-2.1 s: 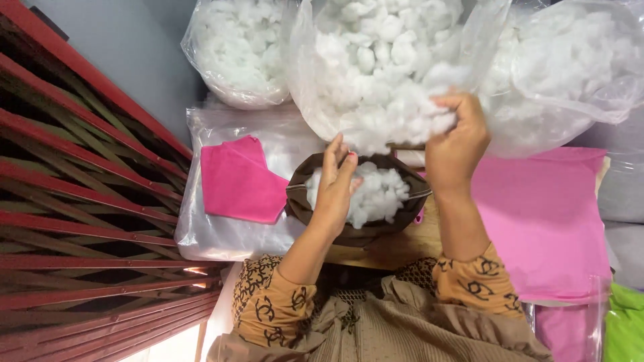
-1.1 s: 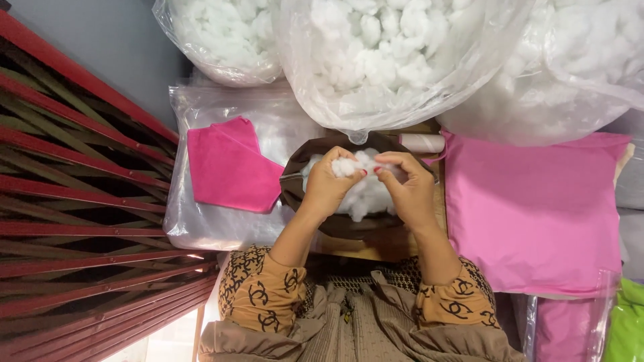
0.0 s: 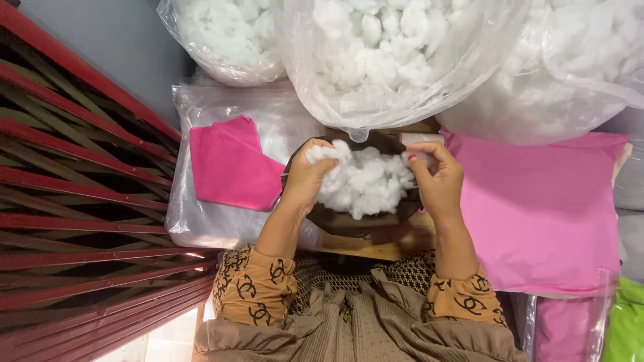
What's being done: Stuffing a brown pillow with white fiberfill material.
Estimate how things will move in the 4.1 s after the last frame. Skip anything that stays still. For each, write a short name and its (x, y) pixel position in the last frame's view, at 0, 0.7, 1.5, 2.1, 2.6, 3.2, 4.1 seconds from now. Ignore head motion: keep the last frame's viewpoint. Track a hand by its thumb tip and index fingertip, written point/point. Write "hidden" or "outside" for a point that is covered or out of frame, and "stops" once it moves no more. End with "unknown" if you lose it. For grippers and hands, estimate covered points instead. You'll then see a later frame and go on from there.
clump of white fiberfill: (332, 158) (352, 165) (339, 164) (351, 167) (333, 161) (346, 166) (356, 168)
left hand: (337, 162)/(334, 149) (352, 178)/(347, 146) (333, 168)/(326, 149) (351, 177)/(344, 158) (333, 166)/(330, 150) (341, 175)/(343, 149) (353, 184)/(351, 169)
right hand: (406, 160)/(404, 151) (367, 173)/(370, 148) (366, 176)/(360, 161) (386, 157)/(384, 142) (381, 170)/(384, 153) (372, 172)/(370, 154) (360, 177)/(361, 152)

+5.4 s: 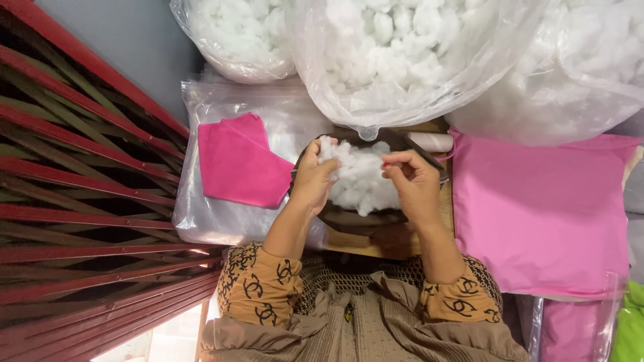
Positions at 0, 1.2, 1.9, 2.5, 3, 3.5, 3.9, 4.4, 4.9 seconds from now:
clump of white fiberfill: (350, 161) (361, 167) (363, 174) (380, 163) (374, 168) hidden hidden hidden hidden
left hand: (342, 164)/(337, 141) (359, 169)/(353, 155) (361, 185)/(353, 160) (327, 156)/(323, 145) (343, 171)/(351, 148) (355, 206)/(347, 173) (373, 184)/(375, 155) (360, 184)/(353, 165) (359, 205)/(346, 170)
right hand: (384, 167)/(384, 160) (379, 171)/(379, 159) (365, 184)/(368, 164) (451, 158)/(449, 155) (391, 167)/(399, 155) (357, 195)/(366, 171) (387, 169)/(385, 147) (376, 185)/(379, 155) (370, 190)/(370, 159)

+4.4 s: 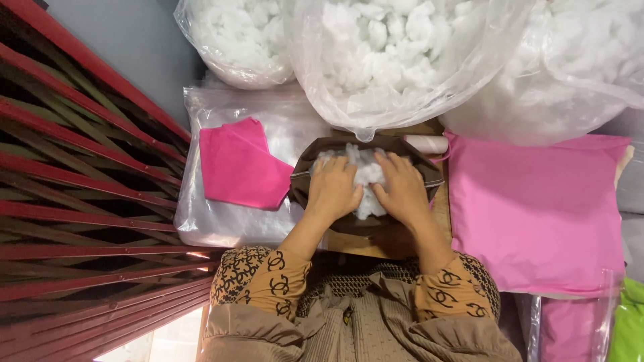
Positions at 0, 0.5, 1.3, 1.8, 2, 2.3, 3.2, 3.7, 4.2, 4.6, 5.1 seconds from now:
clump of white fiberfill: hidden hidden hidden hidden hidden hidden (396, 36) (382, 144) (372, 153) (369, 163) (369, 165)
left hand: (358, 185)/(351, 166) (357, 205)/(344, 171) (356, 189)/(356, 160) (353, 193)/(346, 164) (355, 189)/(357, 163) (358, 196)/(353, 167) (374, 12)/(372, 8) (378, 144)/(376, 134) (369, 154)/(367, 147) (365, 175)/(366, 153) (361, 175)/(356, 154)
right hand: (373, 185)/(376, 156) (368, 190)/(368, 160) (374, 200)/(363, 165) (358, 190)/(362, 161) (365, 183)/(365, 156) (367, 184)/(372, 160) (413, 23)/outside (402, 141)/(397, 116) (375, 172)/(376, 157) (377, 173)/(380, 151) (377, 169)/(382, 140)

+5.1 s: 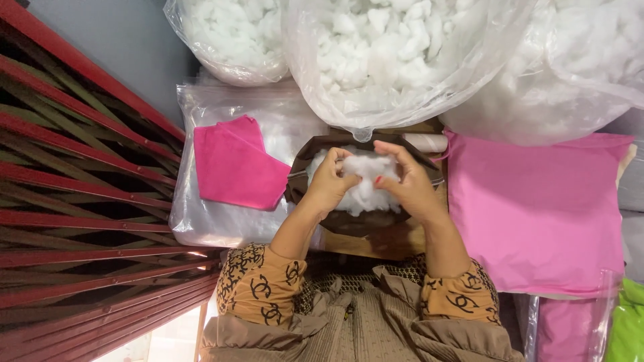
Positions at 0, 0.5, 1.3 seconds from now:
left hand: (357, 180)/(353, 158) (345, 174)/(346, 151) (352, 165)/(351, 150)
right hand: (373, 174)/(378, 145) (411, 152)/(408, 145) (362, 183)/(363, 169)

